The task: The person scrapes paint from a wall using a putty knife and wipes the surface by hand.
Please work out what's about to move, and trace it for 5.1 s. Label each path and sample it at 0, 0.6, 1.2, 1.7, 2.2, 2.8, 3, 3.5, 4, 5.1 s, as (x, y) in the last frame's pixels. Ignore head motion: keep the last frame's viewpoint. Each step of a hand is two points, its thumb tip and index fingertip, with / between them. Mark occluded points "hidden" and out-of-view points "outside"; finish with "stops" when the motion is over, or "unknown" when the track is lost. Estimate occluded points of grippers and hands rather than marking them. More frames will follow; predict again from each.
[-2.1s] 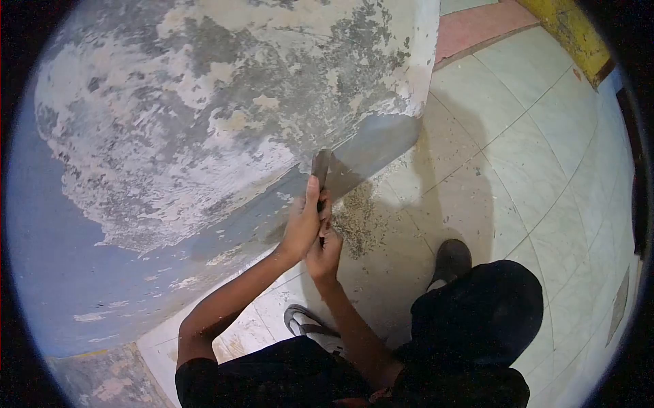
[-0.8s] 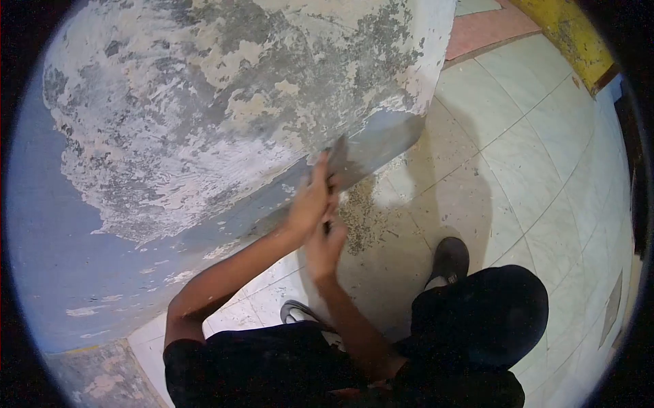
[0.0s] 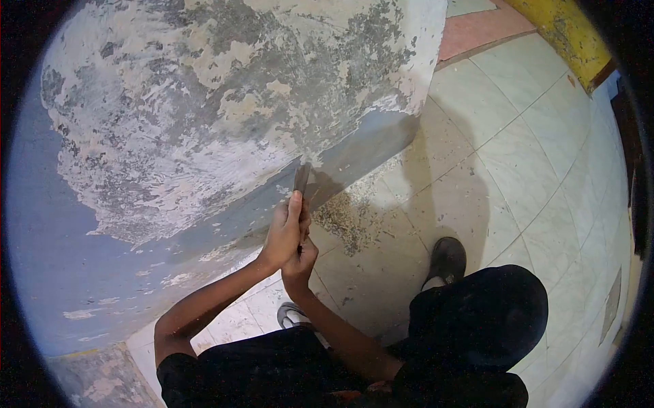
putty knife with black handle: (299, 199) (362, 159) (352, 167) (322, 180) (341, 165) (328, 181) (295, 196) (306, 188) (404, 170) (208, 246)
left hand: (296, 191)/(306, 221) (365, 152)/(360, 186) (352, 161)/(352, 192) (326, 176)/(326, 206) (343, 151)/(342, 184) (327, 182)/(337, 189) (302, 191)/(307, 204) (313, 175)/(309, 208) (411, 176)/(413, 191) (183, 254)/(224, 266)
right hand: (290, 237)/(287, 235) (347, 199)/(339, 206) (339, 204)/(332, 204) (305, 223)/(298, 224) (320, 202)/(311, 211) (312, 221)/(305, 213) (291, 225)/(277, 248) (303, 218)/(291, 239) (401, 189)/(386, 199) (231, 271)/(237, 269)

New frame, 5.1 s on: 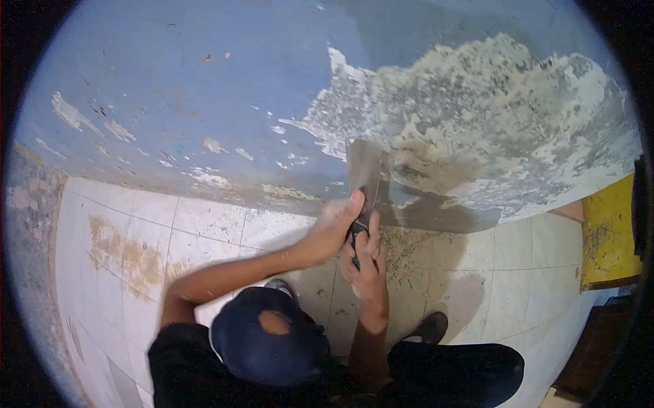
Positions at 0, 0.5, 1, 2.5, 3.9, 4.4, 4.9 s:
putty knife with black handle: (362, 199) (354, 195) (267, 151) hidden (623, 189) (570, 288) (367, 228)
left hand: (356, 189)/(368, 230) (336, 193)/(359, 237) (244, 159)/(279, 178) (210, 319)/(197, 315) (251, 242)/(223, 217) (244, 211)/(214, 185) (356, 209)/(375, 233)
right hand: (359, 237)/(349, 235) (352, 238)/(345, 254) (281, 199)/(289, 192) unknown

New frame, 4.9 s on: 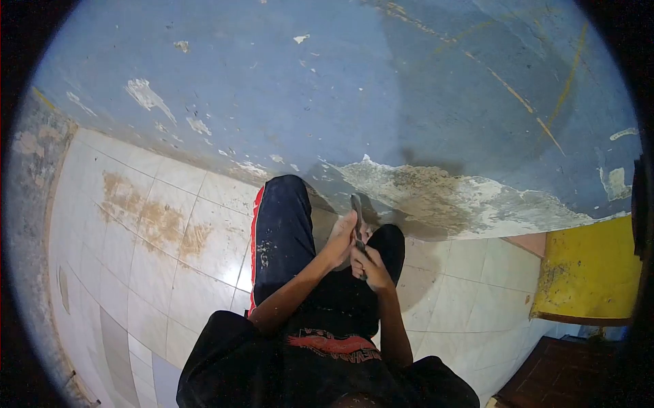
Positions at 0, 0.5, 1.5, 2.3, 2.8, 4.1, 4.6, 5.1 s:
putty knife with black handle: (360, 224) (353, 202) (360, 214) (330, 200) (349, 200) (350, 206) (334, 195) (326, 194)
left hand: (357, 215)/(363, 228) (342, 191)/(354, 206) (352, 200)/(365, 217) (323, 194)/(333, 208) (340, 191)/(348, 211) (342, 194)/(353, 208) (325, 183)/(333, 202) (320, 177)/(327, 198)
right hand: (357, 250)/(357, 256) (364, 232)/(363, 253) (372, 234)/(370, 257) (344, 227)/(338, 244) (356, 227)/(352, 238) (359, 231)/(354, 246) (330, 234)/(328, 235) (325, 226)/(315, 221)

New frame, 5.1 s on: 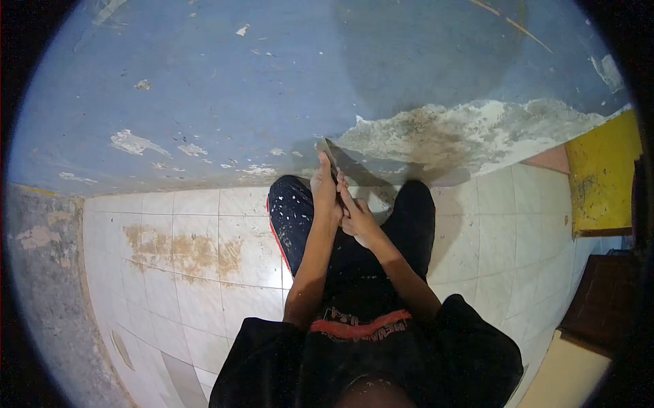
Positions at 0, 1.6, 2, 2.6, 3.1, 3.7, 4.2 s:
putty knife with black handle: (333, 168) (346, 166) (349, 162) (341, 155) (332, 157) (370, 184) (370, 160)
left hand: (321, 154)/(335, 171) (346, 159)/(349, 181) (345, 152)/(349, 176) (339, 146)/(346, 165) (334, 148)/(337, 172) (369, 171)/(371, 186) (372, 148)/(375, 166)
right hand: (343, 200)/(333, 199) (345, 207)/(340, 194) (342, 202)/(342, 193) (334, 204)/(340, 180) (328, 206)/(329, 191) (360, 212)/(357, 197) (375, 183)/(361, 180)

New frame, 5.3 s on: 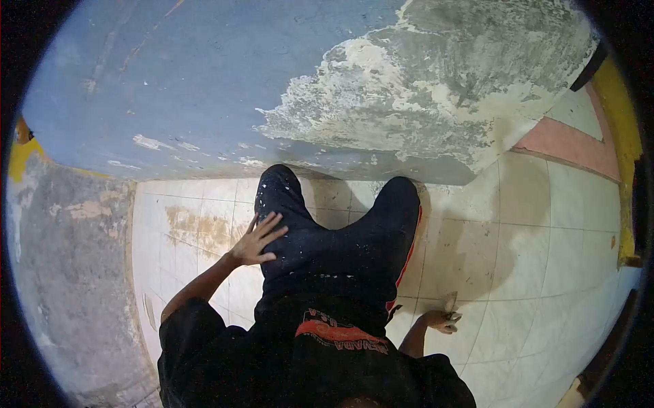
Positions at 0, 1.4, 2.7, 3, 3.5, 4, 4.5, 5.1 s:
putty knife with black handle: (450, 312) (464, 287) (191, 258) (261, 188) (270, 172) (287, 157) (282, 152) (274, 150)
left hand: (278, 252)/(285, 226) (388, 215)/(401, 205) (320, 161)/(322, 203) (334, 129)/(335, 170) (329, 109)/(330, 172) (276, 153)/(297, 142) (270, 149)/(289, 157) (262, 147)/(282, 151)
right hand: (453, 314)/(461, 316) (460, 286)/(474, 282) (179, 247)/(187, 190) (259, 181)/(271, 205) (260, 171)/(274, 177) (289, 172)/(296, 188) (288, 176)/(293, 193) (280, 171)/(291, 183)

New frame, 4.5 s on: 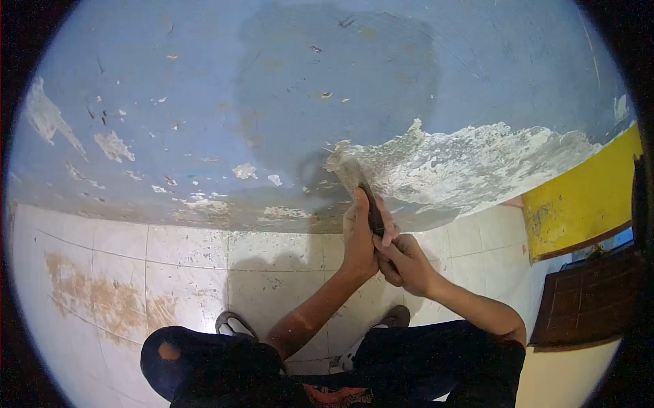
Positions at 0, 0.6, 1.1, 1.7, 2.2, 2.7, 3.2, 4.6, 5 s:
putty knife with black handle: (368, 199) (360, 193) (378, 207) (356, 191) (381, 197) (336, 183) (325, 174) (300, 164) (377, 188)
left hand: (351, 191)/(381, 208) (345, 184)/(371, 197) (359, 191)/(386, 201) (350, 184)/(368, 197) (370, 193)/(391, 206) (322, 181)/(351, 192) (315, 176)/(348, 185) (279, 156)/(318, 184) (362, 187)/(393, 206)
right hand: (379, 238)/(386, 263) (373, 230)/(374, 247) (400, 230)/(390, 257) (375, 225)/(368, 248) (402, 227)/(397, 248) (367, 218)/(361, 229) (363, 212)/(368, 233) (334, 210)/(339, 234) (401, 220)/(406, 245)

